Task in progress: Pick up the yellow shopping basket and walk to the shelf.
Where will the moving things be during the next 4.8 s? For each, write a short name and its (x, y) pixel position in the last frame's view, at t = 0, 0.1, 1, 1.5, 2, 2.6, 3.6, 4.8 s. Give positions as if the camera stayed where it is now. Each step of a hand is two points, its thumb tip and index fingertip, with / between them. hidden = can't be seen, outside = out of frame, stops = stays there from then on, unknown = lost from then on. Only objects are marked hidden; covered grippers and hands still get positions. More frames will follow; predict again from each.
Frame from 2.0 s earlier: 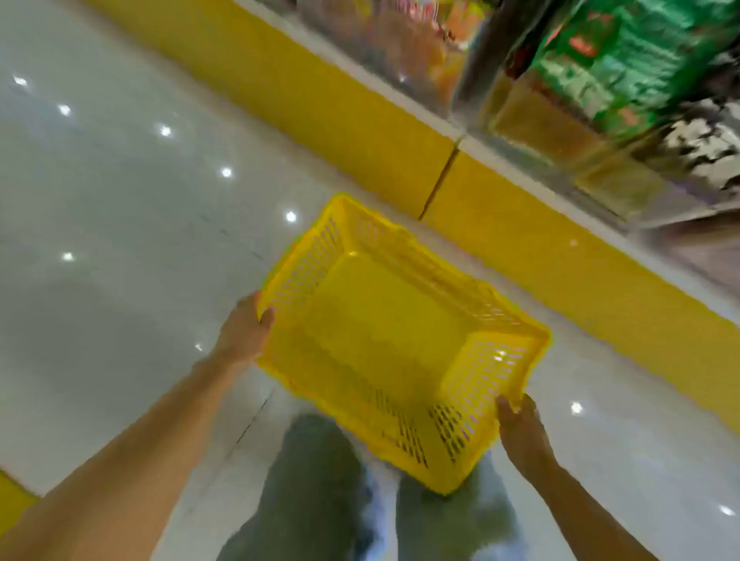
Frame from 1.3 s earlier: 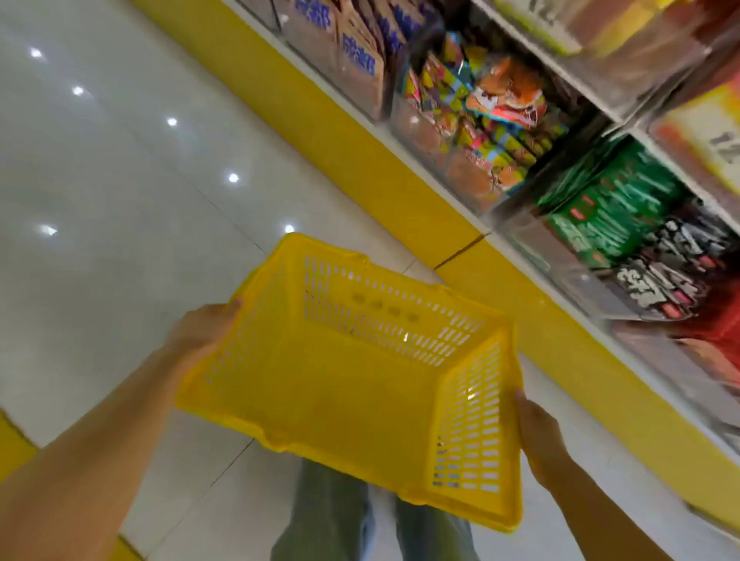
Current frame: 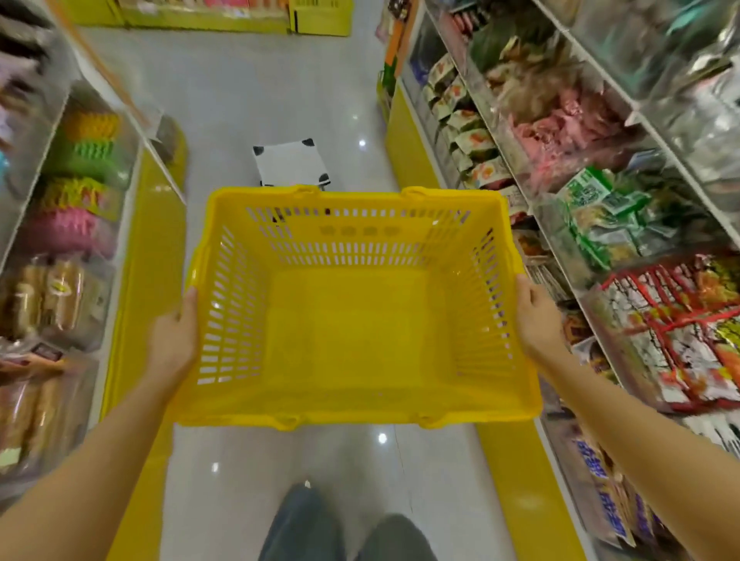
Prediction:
yellow plastic shopping basket: (356, 307) (357, 274) (342, 104) (342, 63) (351, 62) (362, 59) (349, 121) (360, 171)
left hand: (189, 287)/(199, 333) (198, 243)/(211, 286) (236, 34)/(239, 72) outside/(254, 23) outside outside (332, 41)/(326, 55) (347, 111)/(343, 118)
right hand: (520, 274)/(517, 306) (513, 240)/(502, 269) (441, 43)/(437, 65) (425, 4)/(421, 16) (422, 10)/(424, 31) (428, 25)/(417, 36) (375, 116)/(368, 121) (388, 171)/(383, 176)

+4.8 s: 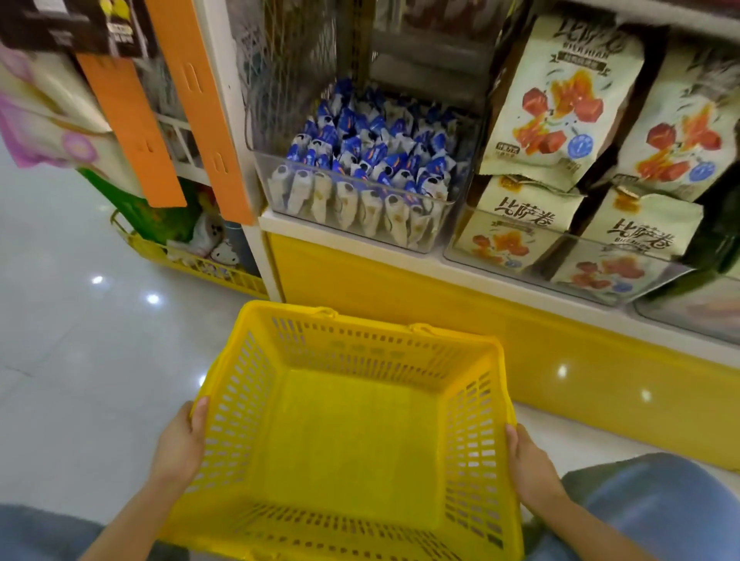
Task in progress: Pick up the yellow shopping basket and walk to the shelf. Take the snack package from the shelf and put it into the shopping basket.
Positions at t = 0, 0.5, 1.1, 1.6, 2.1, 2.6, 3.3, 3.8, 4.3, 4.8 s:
yellow plastic shopping basket: (353, 440) (324, 369) stops
blue and white cookie packet: hidden hidden hidden (400, 236) (400, 352) (371, 417) (381, 421) (377, 408) (371, 459) (359, 449)
left hand: (202, 399)/(206, 418) (315, 222)/(317, 197) (345, 174)/(350, 172) (349, 161)/(374, 161) (413, 377)/(415, 341) (349, 412)/(349, 432) (394, 453)/(384, 437) (383, 417)/(373, 412) (378, 457)/(365, 449) (385, 377)/(380, 362)
right hand: (505, 423)/(500, 440) (441, 312)/(440, 292) (438, 180)/(431, 174) (391, 222)/(378, 199) (414, 381)/(421, 381) (381, 419)/(374, 418) (382, 406)/(386, 431) (501, 399)/(521, 382) (517, 404)/(501, 394) (515, 402)/(505, 390)

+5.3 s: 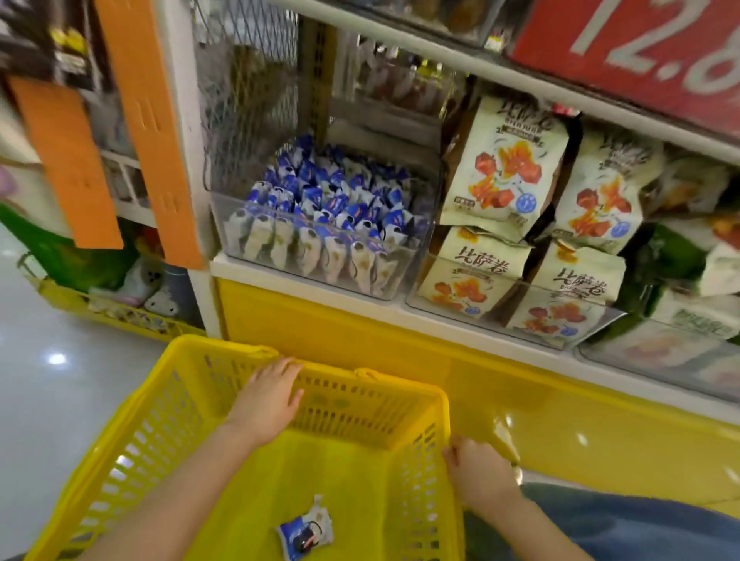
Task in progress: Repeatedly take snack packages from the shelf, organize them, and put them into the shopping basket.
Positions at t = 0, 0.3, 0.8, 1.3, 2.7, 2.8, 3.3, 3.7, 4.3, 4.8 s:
blue and white cookie packet: hidden hidden hidden (348, 256) (316, 319) (314, 325) (308, 324) (284, 272) (294, 295) (294, 297)
left hand: (304, 381)/(306, 356) (291, 245)/(300, 233) (296, 206)/(295, 220) (301, 220)/(313, 227) (301, 277)/(314, 275) (303, 275)/(315, 279) (292, 291)/(295, 297) (278, 266)/(302, 264) (293, 286)/(294, 272) (301, 306)/(284, 289)
right hand: (444, 444)/(445, 455) (388, 270)/(374, 258) (380, 220)/(381, 222) (348, 191)/(343, 202) (314, 277)/(311, 280) (316, 279)/(316, 287) (306, 307)/(310, 307) (294, 307)/(290, 299) (308, 297)/(308, 272) (308, 304)/(305, 299)

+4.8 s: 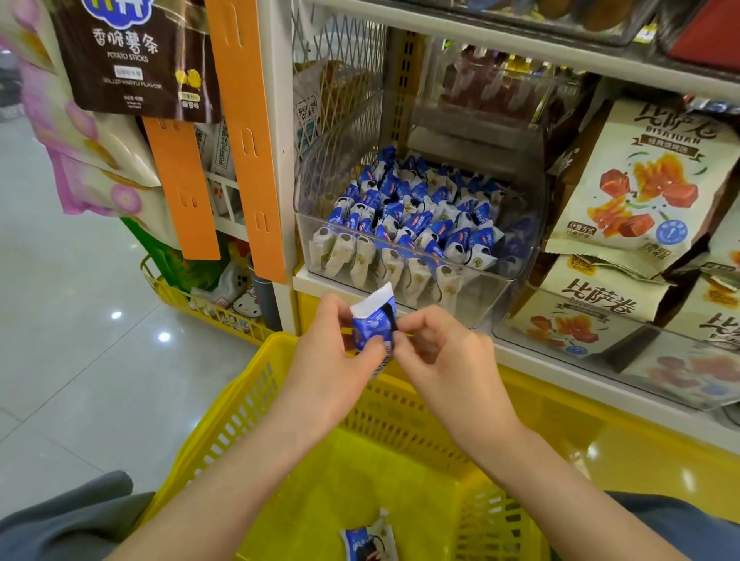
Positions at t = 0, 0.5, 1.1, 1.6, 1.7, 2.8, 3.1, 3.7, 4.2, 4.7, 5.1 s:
blue and white cookie packet: (376, 326) (376, 318) (390, 325) (392, 333) (394, 331) (367, 271) (340, 248) (311, 250) (378, 331) (340, 297) (340, 307)
blue and white cookie packet: hidden hidden hidden hidden hidden hidden hidden (379, 294) (383, 252) (467, 219) (456, 245)
left hand: (382, 335)/(367, 319) (360, 303)/(373, 278) (387, 315)/(383, 288) (371, 322)/(393, 289) (368, 316)/(389, 285) (369, 274)/(363, 258) (340, 248)/(334, 237) (314, 245)/(324, 248) (395, 298)/(380, 260) (347, 268)/(349, 263) (341, 274)/(344, 265)
right hand: (390, 335)/(387, 330) (383, 340)/(387, 321) (375, 337)/(386, 309) (382, 342)/(401, 299) (386, 338)/(402, 295) (430, 201)/(423, 196) (421, 248)/(440, 260) (393, 252)/(389, 267) (393, 249)/(386, 262) (456, 204)/(476, 186) (441, 239)/(454, 239)

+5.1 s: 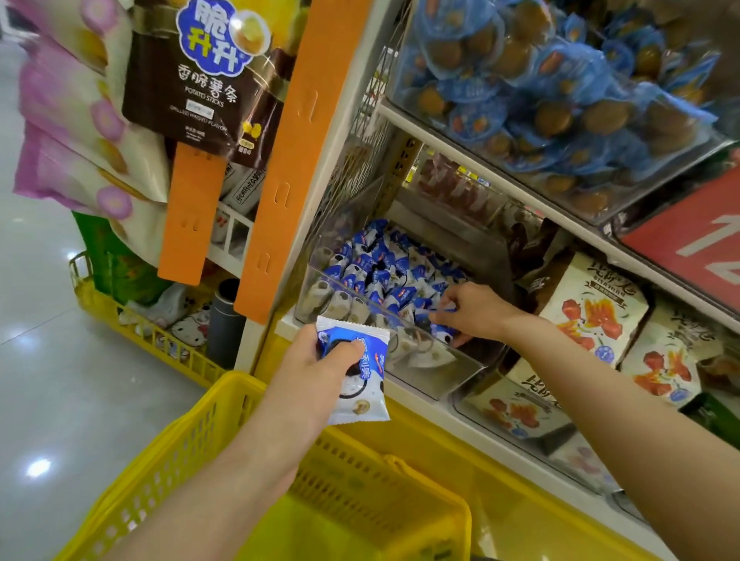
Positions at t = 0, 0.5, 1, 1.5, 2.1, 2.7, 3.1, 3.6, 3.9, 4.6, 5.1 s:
blue and white cookie packet: (354, 370) (352, 367) (373, 387) (377, 430) (394, 397) (379, 448) (392, 437) (386, 382) (391, 398) (391, 419) (393, 422)
blue and white cookie packet: (437, 324) (440, 357) hidden hidden hidden hidden hidden hidden hidden hidden hidden
left hand: (360, 340)/(363, 331) (360, 335)/(357, 327) (384, 363)/(382, 343) (382, 379)/(384, 397) (385, 393)/(380, 375) (375, 404)/(385, 412) (386, 393)/(389, 408) (377, 377)/(388, 380) (378, 391)/(397, 383) (391, 417)/(394, 384) (400, 416)/(390, 409)
right hand: (426, 316)/(435, 317) (437, 337)/(440, 335) (398, 331)/(380, 348) (388, 388)/(392, 397) (413, 414)/(415, 386) (384, 400)/(383, 404) (394, 401)/(395, 401) (385, 426)/(383, 415) (426, 378)/(412, 365) (391, 405)/(400, 394) (395, 408)/(386, 399)

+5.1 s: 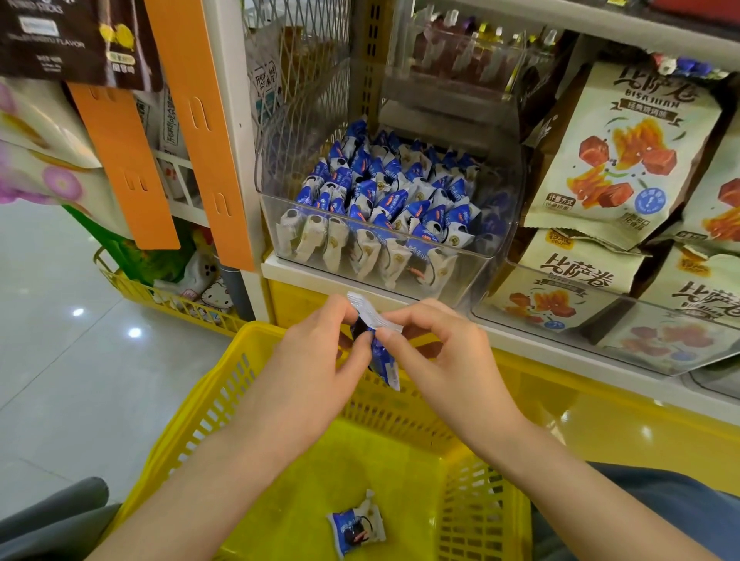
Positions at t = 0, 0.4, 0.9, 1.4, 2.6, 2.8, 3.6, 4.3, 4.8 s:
blue and white cookie packet: (376, 341) (366, 344) (373, 335) (328, 303) (272, 269) (281, 275) (279, 286) (283, 286) (298, 289)
blue and white cookie packet: hidden hidden hidden hidden (397, 189) (365, 207) (368, 157) (422, 247) (432, 262)
left hand: (380, 334)/(372, 328) (353, 311)/(350, 327) (350, 329)/(369, 314) (353, 302)/(351, 289) (272, 253)/(284, 242) (273, 229)/(311, 233) (312, 257)/(308, 238) (299, 252)/(295, 242) (315, 253)/(313, 246)
right hand: (377, 326)/(365, 319) (357, 330)/(354, 312) (366, 330)/(360, 323) (334, 335)/(351, 275) (396, 170)/(402, 166) (370, 177)/(363, 206) (386, 134)/(377, 154) (398, 233)/(429, 242) (394, 247)/(423, 243)

